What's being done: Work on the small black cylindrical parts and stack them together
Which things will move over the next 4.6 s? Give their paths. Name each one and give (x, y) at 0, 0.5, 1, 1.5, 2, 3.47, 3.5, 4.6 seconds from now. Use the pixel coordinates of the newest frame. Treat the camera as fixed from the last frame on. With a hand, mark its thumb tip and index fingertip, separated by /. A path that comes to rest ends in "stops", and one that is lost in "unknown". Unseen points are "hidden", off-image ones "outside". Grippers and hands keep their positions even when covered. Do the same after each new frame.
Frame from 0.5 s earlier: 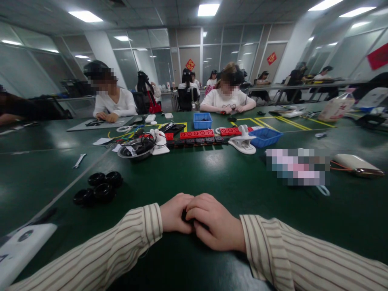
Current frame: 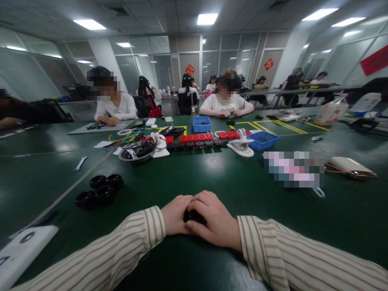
left hand: (200, 232)/(201, 213) (191, 231)/(194, 222) (201, 237)/(205, 215) (193, 230)/(198, 219) (199, 234)/(202, 216) (194, 231)/(199, 218) (194, 231)/(199, 219) (193, 227)/(194, 220)
right hand: (189, 222)/(189, 214) (195, 225)/(187, 229) (191, 221)/(188, 211) (193, 223)/(188, 222) (191, 226)/(186, 216) (193, 223)/(186, 221) (194, 224)/(185, 223) (196, 222)/(187, 222)

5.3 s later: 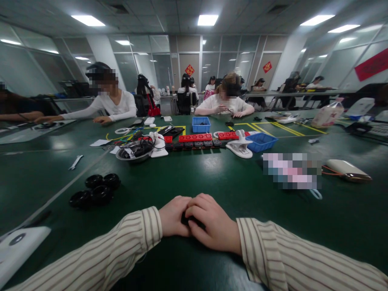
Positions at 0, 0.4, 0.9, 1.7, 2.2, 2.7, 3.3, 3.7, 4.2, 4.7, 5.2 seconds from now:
left hand: (193, 230)/(196, 218) (194, 233)/(199, 221) (195, 230)/(197, 216) (196, 231)/(200, 217) (192, 232)/(198, 221) (194, 232)/(200, 217) (196, 233)/(203, 218) (196, 230)/(197, 217) (195, 235)/(199, 219) (193, 230)/(197, 219) (199, 239)/(203, 213)
right hand: (191, 222)/(187, 221) (195, 225)/(184, 222) (189, 221)/(188, 217) (187, 223)/(188, 216) (194, 227)/(183, 226) (188, 225)/(186, 217) (194, 232)/(180, 225) (189, 223)/(188, 217) (193, 231)/(183, 226) (193, 225)/(186, 225) (188, 229)/(184, 211)

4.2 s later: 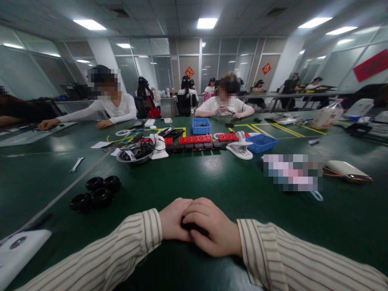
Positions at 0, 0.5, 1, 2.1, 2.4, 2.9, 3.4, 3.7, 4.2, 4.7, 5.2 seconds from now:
black cylindrical ring part: (189, 226) (188, 223) (193, 220) (189, 223) (191, 220) stops
left hand: (196, 238)/(200, 221) (194, 232)/(198, 221) (200, 241)/(204, 215) (195, 232)/(200, 219) (196, 233)/(203, 216) (197, 233)/(202, 217) (199, 236)/(201, 214) (194, 230)/(198, 216) (200, 242)/(204, 212) (193, 233)/(198, 220) (198, 236)/(202, 205)
right hand: (194, 233)/(183, 229) (194, 227)/(187, 227) (189, 232)/(185, 214) (194, 226)/(184, 223) (191, 229)/(182, 216) (189, 228)/(187, 215) (189, 226)/(187, 213) (192, 226)/(186, 220) (192, 226)/(188, 211) (193, 228)/(186, 222) (192, 229)/(184, 215)

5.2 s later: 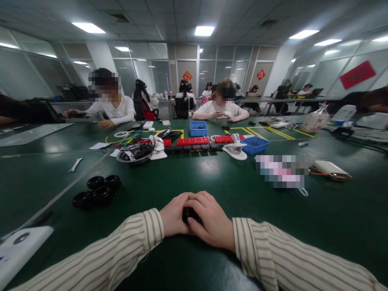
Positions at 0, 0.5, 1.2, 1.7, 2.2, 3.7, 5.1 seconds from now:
black cylindrical ring part: (190, 214) (185, 216) (189, 215) (183, 216) (187, 217) (183, 217) (189, 216)
left hand: (196, 229)/(199, 201) (189, 228)/(193, 218) (192, 226)/(194, 214) (188, 227)/(191, 218) (191, 226)/(195, 215) (192, 230)/(191, 220) (192, 227)/(195, 215)
right hand: (190, 220)/(183, 209) (192, 222)/(183, 222) (188, 220)/(185, 212) (193, 226)/(181, 224) (189, 220)/(183, 216) (193, 226)/(183, 224) (188, 220)/(185, 214)

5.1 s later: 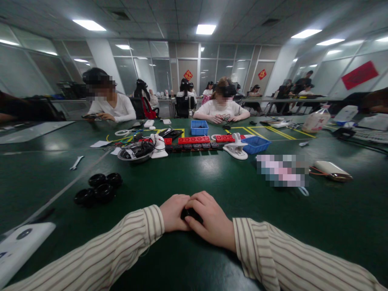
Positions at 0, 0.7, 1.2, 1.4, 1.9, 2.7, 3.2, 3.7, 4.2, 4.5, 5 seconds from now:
black cylindrical ring part: (190, 213) (186, 216) (191, 211) (185, 210) (138, 211) (107, 214) (85, 216) stops
small black cylindrical insert: hidden hidden hidden hidden hidden (195, 207) (191, 212) (184, 223) (181, 217) (181, 219) (162, 220)
left hand: (193, 225)/(196, 213) (194, 229)/(194, 216) (194, 225)/(197, 213) (192, 221)/(193, 211) (143, 218)/(142, 204) unknown
right hand: (189, 218)/(186, 212) (194, 225)/(182, 222) (191, 216)/(186, 206) (195, 209)/(186, 198) (193, 208)/(186, 200) (191, 214)/(187, 204) (189, 221)/(183, 207) (184, 239)/(179, 215) (251, 155)/(259, 152) (201, 192)/(201, 182) (201, 199)/(198, 191)

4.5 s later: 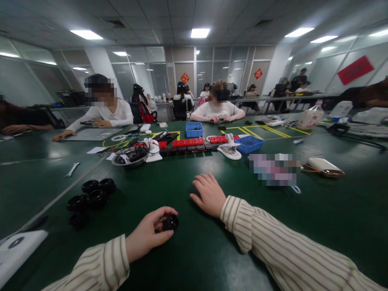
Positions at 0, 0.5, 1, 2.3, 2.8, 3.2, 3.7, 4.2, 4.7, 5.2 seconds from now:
small black cylindrical insert: (170, 222) (152, 223) (81, 229) (69, 222) (74, 220) stops
black cylindrical housing: (90, 187) (90, 187) (90, 187) (90, 187) (90, 187) (99, 181) (109, 175) (149, 176) (194, 188) (195, 193)
black round base part: hidden (194, 197) (194, 198) (195, 198) (195, 198) (195, 197) (195, 197) (195, 198) (199, 190) (197, 197)
left hand: (174, 233)/(177, 216) (154, 229)/(158, 214) (86, 233)/(83, 219) (81, 222)/(73, 212) unknown
right hand: (192, 194)/(192, 184) (192, 201)/(190, 194) (192, 201)/(189, 197) (192, 201)/(189, 196) (192, 200)/(189, 196) (193, 201)/(189, 196) (193, 201)/(190, 196) (193, 201)/(190, 196) (196, 188)/(194, 184) (195, 188)/(193, 186)

